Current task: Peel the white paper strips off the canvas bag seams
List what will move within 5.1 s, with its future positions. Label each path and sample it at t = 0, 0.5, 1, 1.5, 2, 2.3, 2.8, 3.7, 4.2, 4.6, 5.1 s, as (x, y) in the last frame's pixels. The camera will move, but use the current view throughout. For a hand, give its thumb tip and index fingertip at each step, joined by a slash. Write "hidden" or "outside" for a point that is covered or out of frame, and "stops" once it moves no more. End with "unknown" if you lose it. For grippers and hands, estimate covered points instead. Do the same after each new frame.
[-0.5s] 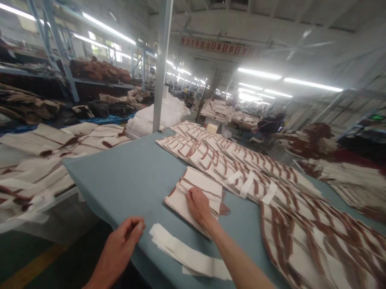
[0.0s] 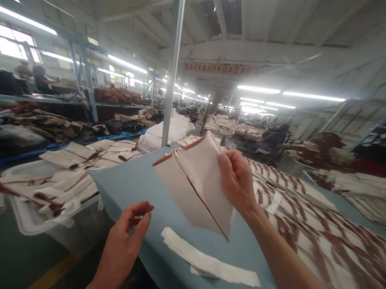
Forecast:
cream canvas bag with brown trim: (197, 183) outside outside outside outside outside outside outside outside outside outside
right hand: (218, 153)/(218, 164) outside outside unknown

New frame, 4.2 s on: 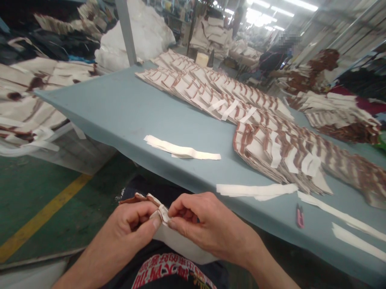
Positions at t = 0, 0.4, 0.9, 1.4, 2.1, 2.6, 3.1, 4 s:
cream canvas bag with brown trim: (171, 234) (176, 237) (172, 229) (172, 213) (181, 226) (179, 231) (177, 233) (175, 228)
left hand: (163, 216)/(160, 237) (170, 219)/(162, 235) (165, 214)/(161, 234) (169, 210)/(171, 227) (175, 209)/(170, 234) (171, 210)/(166, 233) (167, 212)/(163, 236) (152, 201)/(152, 212)
right hand: (166, 223)/(168, 228) (172, 220)/(172, 226) (174, 222)/(174, 224) (178, 214)/(174, 214) (179, 217)/(177, 219) (176, 217)/(174, 221) (174, 219)/(173, 222) (173, 219)/(175, 227)

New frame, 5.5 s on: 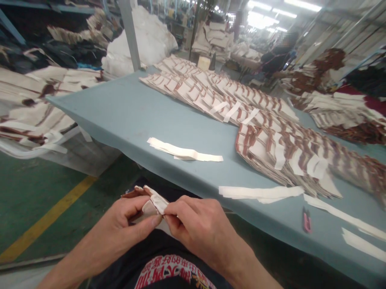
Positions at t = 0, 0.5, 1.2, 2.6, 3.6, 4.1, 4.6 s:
cream canvas bag with brown trim: (162, 221) (161, 220) (175, 224) (169, 231) (172, 230) (178, 227) (173, 228)
right hand: (170, 208)/(166, 219) (171, 203)/(170, 216) (181, 195)/(178, 208) (162, 206)/(165, 213) (166, 204)/(168, 212) (173, 212)/(169, 218) (171, 212)/(172, 219)

